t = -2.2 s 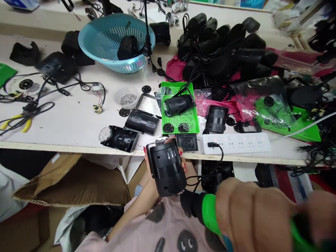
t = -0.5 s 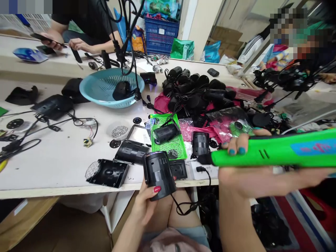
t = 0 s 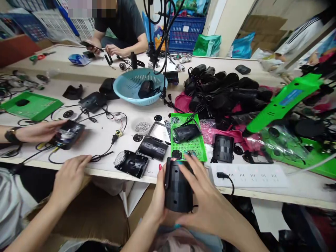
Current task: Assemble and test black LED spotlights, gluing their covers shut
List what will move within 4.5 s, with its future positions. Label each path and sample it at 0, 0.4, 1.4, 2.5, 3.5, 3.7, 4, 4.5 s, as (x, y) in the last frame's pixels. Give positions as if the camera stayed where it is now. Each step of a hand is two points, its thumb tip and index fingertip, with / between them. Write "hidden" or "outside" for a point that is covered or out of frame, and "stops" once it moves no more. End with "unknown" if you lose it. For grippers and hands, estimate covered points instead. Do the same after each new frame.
black LED spotlight body with cord: (176, 184) (163, 185) (158, 183) (169, 188) (172, 190) (173, 189) (174, 189) (173, 187)
black curved spotlight cover: (179, 186) (176, 186) (195, 155) stops
left hand: (163, 170)/(173, 162) (155, 171)/(168, 169) (148, 171)/(159, 164) (159, 174)/(170, 172) (160, 174)/(172, 175) (162, 173)/(173, 173) (161, 172)/(173, 175) (162, 170)/(173, 171)
right hand: (183, 206)/(184, 165) (173, 209)/(174, 166) (233, 151)/(225, 147) (190, 180)/(187, 185) (184, 180)/(184, 183) (184, 179)/(184, 183) (185, 179)/(184, 186) (186, 180)/(185, 188)

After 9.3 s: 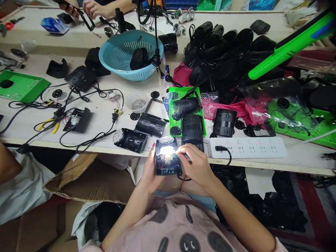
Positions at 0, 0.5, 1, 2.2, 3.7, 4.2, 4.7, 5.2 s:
black LED spotlight body with cord: (168, 157) (168, 158) (165, 159) (162, 156) (160, 155) (161, 161) stops
left hand: (158, 144)/(169, 144) (157, 145)/(169, 144) (154, 145)/(166, 146) (152, 154)/(152, 155) (145, 148)/(150, 148) (145, 152)/(157, 142) (145, 153)/(153, 140) (145, 152)/(157, 140)
right hand: (180, 153)/(178, 157) (179, 154)/(176, 159) (177, 155)/(175, 161) (177, 154)/(173, 151) (217, 141)/(220, 140) (216, 141)/(220, 140) (217, 139)/(220, 140) (193, 158)/(193, 159)

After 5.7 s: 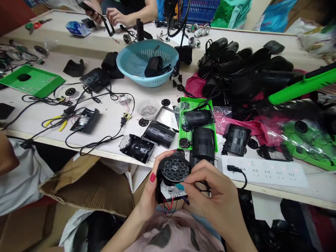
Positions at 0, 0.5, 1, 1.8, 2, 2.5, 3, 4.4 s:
black LED spotlight body with cord: (173, 179) (176, 181) (169, 168) (170, 164) (171, 165) (169, 165) (168, 166) (163, 161)
left hand: (152, 171)/(170, 154) (158, 164)/(173, 157) (152, 162)/(166, 157) (161, 182)/(162, 148) (163, 183)/(164, 148) (166, 183)/(163, 148) (162, 182)/(162, 150) (157, 175)/(163, 159)
right hand: (183, 181)/(187, 187) (187, 175)/(189, 181) (191, 196)/(195, 192) (211, 202)/(197, 186) (209, 202)/(194, 187) (195, 189)/(186, 178) (189, 185)/(179, 177) (183, 193)/(185, 181)

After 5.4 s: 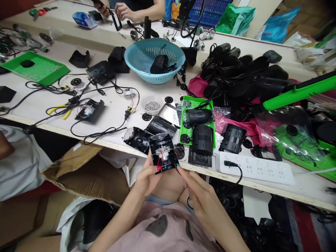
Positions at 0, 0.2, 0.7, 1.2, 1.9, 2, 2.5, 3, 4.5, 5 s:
black LED spotlight body with cord: (163, 153) (163, 153) (164, 153) (165, 154) (165, 154) (166, 154) (167, 153) (166, 154) (170, 153) (165, 156)
black curved spotlight cover: (203, 140) (203, 140) (203, 140) (203, 140) (203, 140) (203, 140) (203, 140) (203, 140) (199, 137) (169, 155)
left hand: (161, 167)/(159, 142) (162, 167)/(161, 144) (163, 168)/(160, 144) (164, 169)/(160, 143) (165, 169)/(162, 146) (165, 169)/(162, 146) (165, 166)/(162, 142) (160, 171)/(165, 153) (156, 146)/(167, 141) (152, 145)/(170, 143)
right hand: (194, 192)/(176, 168) (197, 193)/(177, 168) (188, 174)/(177, 164) (181, 169)/(175, 163) (183, 172)/(173, 168) (182, 172)/(173, 168) (185, 171)/(174, 164) (184, 170)/(173, 167) (202, 162)/(199, 124) (179, 168)/(156, 148)

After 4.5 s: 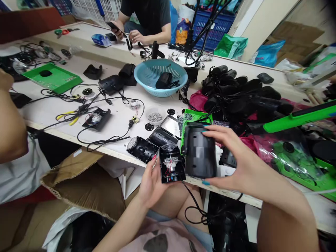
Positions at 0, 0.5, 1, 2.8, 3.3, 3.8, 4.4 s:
black LED spotlight body with cord: (172, 164) (167, 167) (171, 166) (174, 176) (175, 180) (178, 187) (181, 190)
black curved spotlight cover: (201, 150) (172, 167) (174, 166) (174, 178) (175, 182) (179, 190) (183, 193)
green electric screwdriver: (300, 118) (300, 118) (300, 118) (324, 159) (310, 196) (306, 210) (305, 231)
left hand: (158, 157)/(169, 152) (154, 155)/(172, 155) (159, 159)/(170, 154) (178, 176)/(172, 164) (181, 182)/(173, 170) (185, 187)/(178, 174) (191, 193)/(184, 172)
right hand: (203, 175)/(200, 138) (181, 180)/(160, 159) (182, 184)/(167, 153) (294, 153)/(275, 144) (303, 206)/(260, 170) (304, 211)/(261, 190) (270, 206)/(242, 196)

